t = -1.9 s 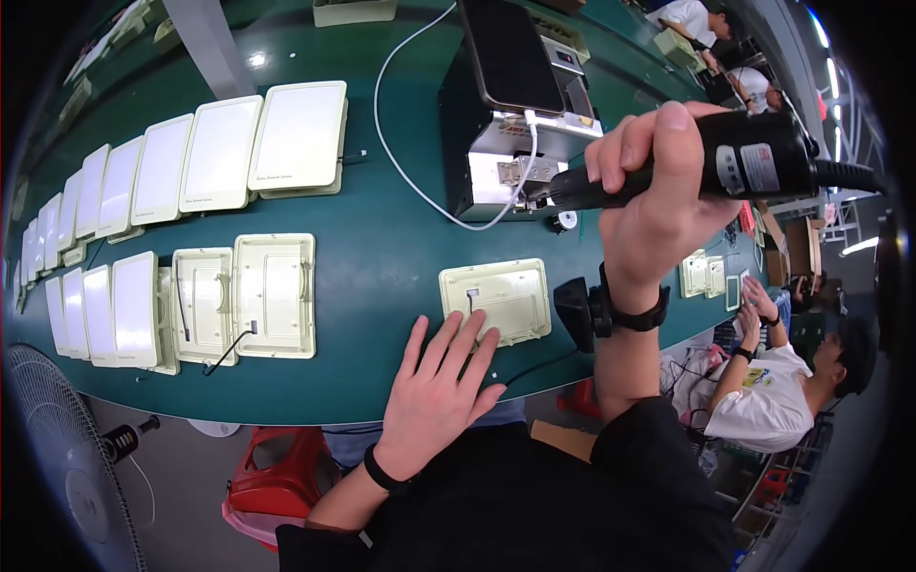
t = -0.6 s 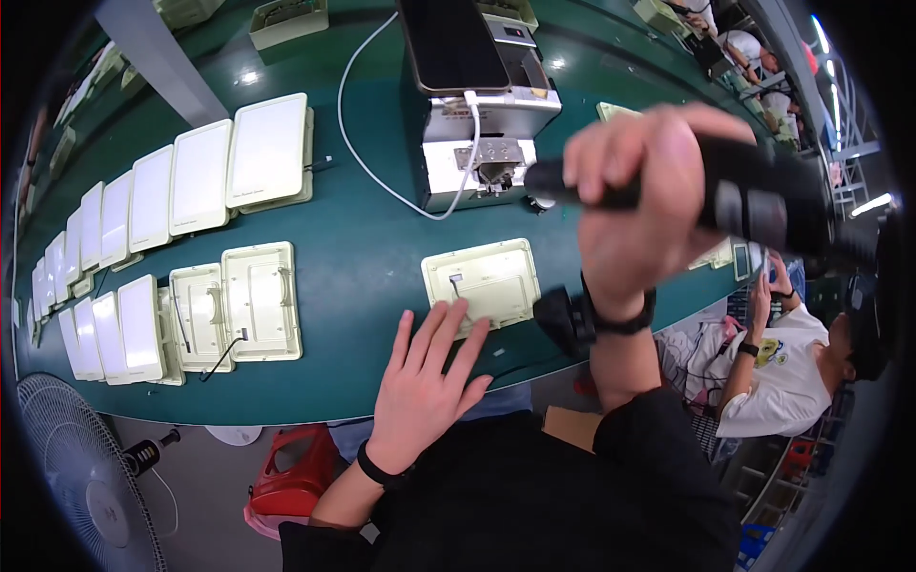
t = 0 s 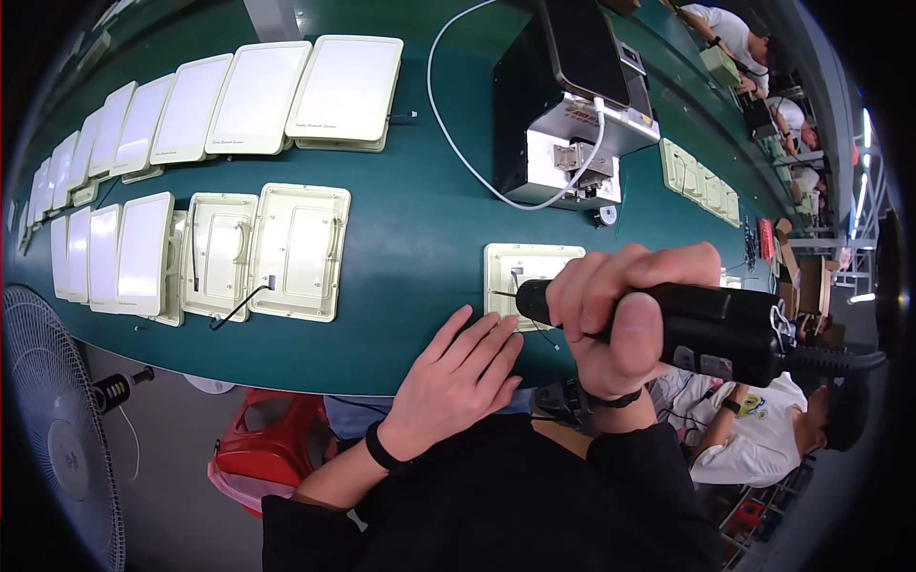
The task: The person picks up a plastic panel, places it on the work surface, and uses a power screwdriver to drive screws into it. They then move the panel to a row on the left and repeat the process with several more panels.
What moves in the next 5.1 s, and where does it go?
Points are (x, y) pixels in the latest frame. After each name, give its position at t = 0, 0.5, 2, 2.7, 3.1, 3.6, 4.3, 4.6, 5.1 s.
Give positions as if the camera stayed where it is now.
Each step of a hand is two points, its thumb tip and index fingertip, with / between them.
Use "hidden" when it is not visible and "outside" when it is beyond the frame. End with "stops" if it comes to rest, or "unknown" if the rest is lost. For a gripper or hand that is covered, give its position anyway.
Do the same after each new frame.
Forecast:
black power screwdriver: (666, 320) (652, 325) (754, 346) (707, 353) (774, 201) (700, 367) (663, 382) (739, 333) (783, 280)
cream plastic panel with wire: (532, 283) (532, 283) (529, 277) (530, 277) (530, 277) (530, 277) (530, 277) (500, 350) (193, 251)
left hand: (511, 377)/(515, 339) (511, 378)/(512, 340) (490, 329)/(510, 286) (487, 327)/(509, 288) (494, 329)/(514, 288) (497, 329)/(516, 288) (495, 329)/(519, 291) (457, 388)/(482, 360) (166, 290)/(180, 285)
right hand: (640, 309)/(653, 271) (599, 302)/(622, 268) (746, 332)/(748, 305) (682, 330)/(688, 316) (763, 146)/(756, 145) (703, 372)/(709, 329) (642, 373)/(653, 339) (742, 309)/(741, 304) (818, 262)/(808, 253)

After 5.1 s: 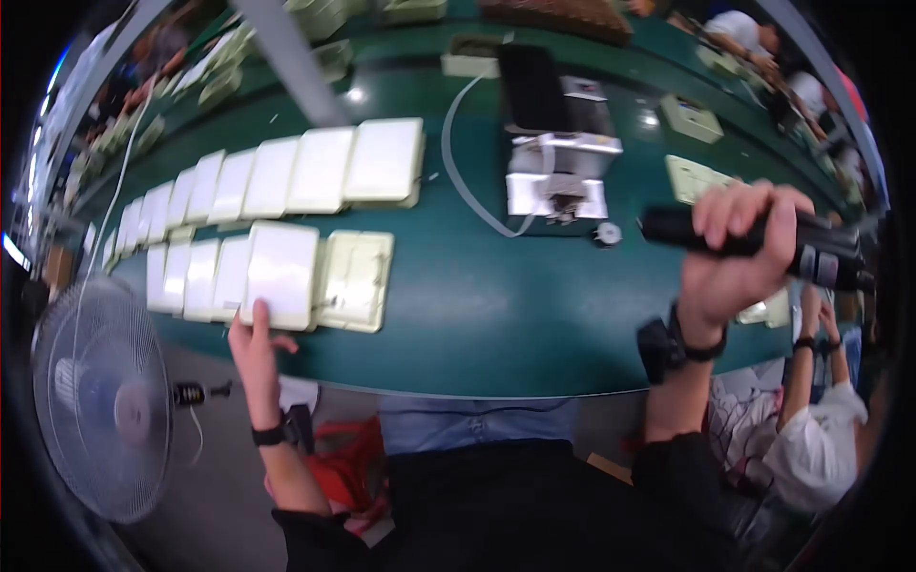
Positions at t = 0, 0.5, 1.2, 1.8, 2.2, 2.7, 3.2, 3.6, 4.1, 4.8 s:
black power screwdriver: (751, 239) (819, 298) (775, 529) (784, 298) (681, 166) (658, 264) (654, 261) (655, 258) (671, 168) (589, 256)
cream plastic panel with wire: hidden hidden (747, 303) (559, 318) (533, 312) stops
cream plastic panel with wire: (779, 308) (779, 308) (779, 308) (642, 312) (620, 294) stops
left hand: (256, 298)/(268, 299) (296, 283)/(277, 262) (742, 345)/(759, 323) (574, 387)/(598, 342) (547, 398)/(550, 345) (543, 395)/(551, 343) (539, 391)/(551, 344) (543, 350)/(540, 305) (527, 373)/(546, 345) (526, 378)/(545, 345)
right hand: (785, 204)/(772, 201) (827, 287)/(824, 263) (769, 533)/(775, 511) (782, 276)/(779, 242) (645, 124)/(657, 121) (629, 245)/(653, 232) (626, 239)/(645, 232) (632, 232)/(647, 229) (640, 125)/(650, 131) (550, 234)/(582, 228)

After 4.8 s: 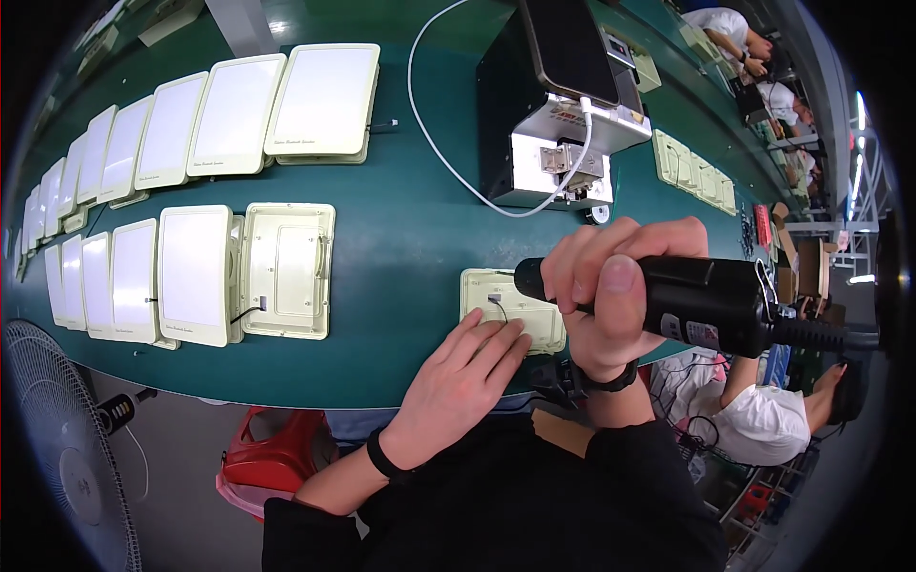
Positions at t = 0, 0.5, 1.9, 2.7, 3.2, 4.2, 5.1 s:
black power screwdriver: (651, 295) (767, 203) (620, 361) (745, 187) (726, 331) (752, 178) (686, 383)
left hand: (499, 374)/(520, 337) (509, 380)/(528, 337) (504, 383)/(520, 352) (508, 371)/(522, 320) (479, 348)/(502, 304) (465, 340)/(499, 301) (470, 339)/(493, 295)
right hand: (611, 262)/(633, 247) (777, 170)/(780, 162) (587, 372)/(618, 309) (756, 143)/(761, 136) (725, 307)/(728, 293) (748, 126)/(741, 130) (670, 375)/(678, 350)

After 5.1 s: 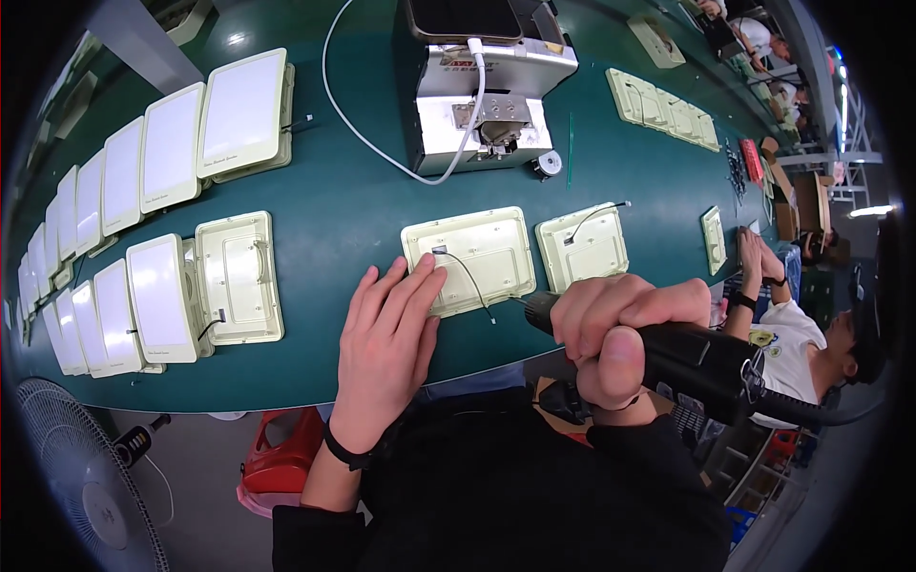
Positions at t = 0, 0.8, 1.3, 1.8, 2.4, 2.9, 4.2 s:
black power screwdriver: (651, 352) (689, 147) (594, 380) (583, 395) (718, 319) (785, 301) (616, 176)
cream plastic panel with wire: (468, 262) (468, 262) (468, 262) (468, 262) (264, 321) (231, 313) (231, 313)
left hand: (428, 319)/(440, 271) (434, 321)/(437, 270) (436, 320)/(440, 268) (437, 319)/(446, 269) (273, 367)/(254, 343) (546, 336)/(566, 291) (455, 348)/(474, 304)
right hand: (623, 345)/(641, 310) (683, 83)/(678, 79) (544, 401)/(594, 335) (525, 424)/(562, 358) (768, 315)/(757, 289) (812, 297)/(810, 255) (555, 140)/(575, 127)

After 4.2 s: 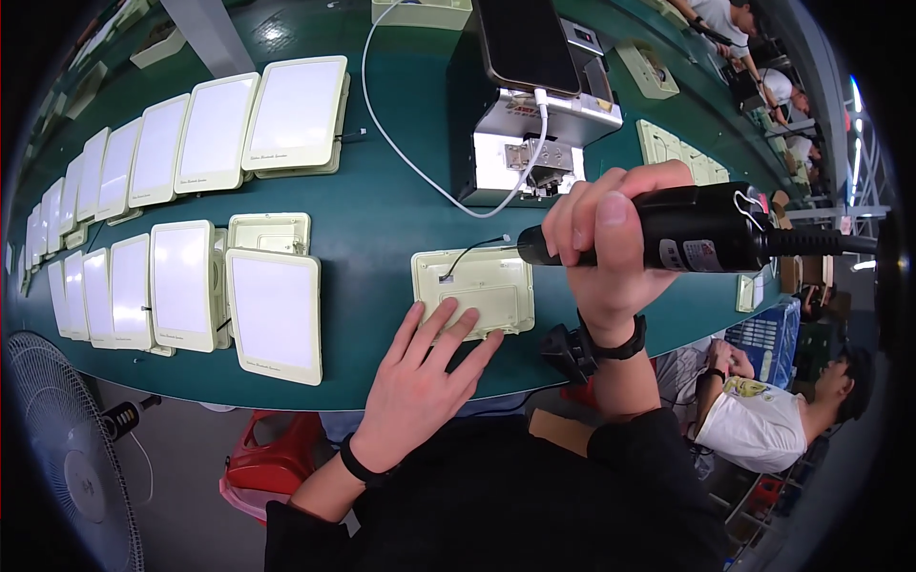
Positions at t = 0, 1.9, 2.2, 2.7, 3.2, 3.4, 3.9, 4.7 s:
black power screwdriver: (651, 233) (623, 229) (619, 235) (706, 284) (689, 279) (692, 285) (747, 182) (618, 256)
cream plastic panel with wire: (275, 315) (162, 290) stops
cream plastic panel with wire: (474, 293) (474, 293) (472, 287) (493, 298) (484, 297) stops
left hand: (470, 371)/(494, 331) (235, 301)/(199, 241) (476, 341)/(496, 287) (488, 351)/(504, 305) (477, 350)/(491, 310) (477, 362)/(489, 324) (477, 369)/(472, 312) (483, 349)/(485, 298)
right hand: (605, 196)/(621, 184) (583, 210)/(593, 194) (584, 218)/(594, 196) (727, 285)/(721, 267) (696, 267)/(689, 254) (699, 272)/(693, 264) (734, 129)/(724, 116) (544, 236)/(565, 204)

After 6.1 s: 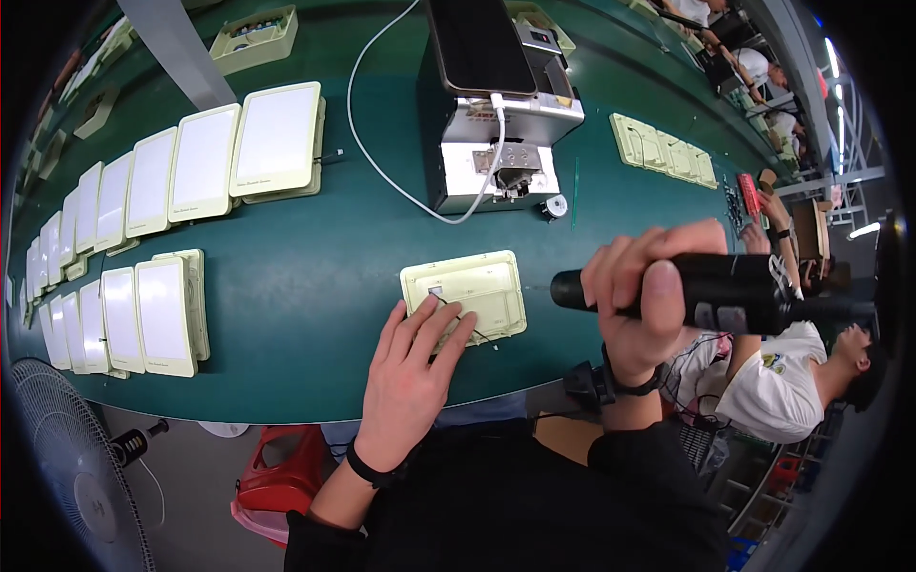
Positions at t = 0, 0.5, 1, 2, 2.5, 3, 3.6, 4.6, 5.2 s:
black power screwdriver: (680, 292) (657, 291) (660, 291) (679, 145) (670, 288) (646, 293) (664, 147) (508, 350) (739, 216)
left hand: (448, 351)/(467, 316) (450, 351)/(468, 315) (448, 353)/(468, 316) (450, 351)/(467, 324) (450, 351)/(465, 323) (459, 353)/(468, 322) (447, 344)/(418, 266) stops
right hand: (654, 256)/(665, 232) (630, 268)/(634, 252) (635, 271)/(638, 251) (634, 89)/(637, 73) (636, 264)/(649, 246) (628, 273)/(631, 265) (638, 94)/(645, 85) (426, 343)/(465, 295) (726, 156)/(724, 143)

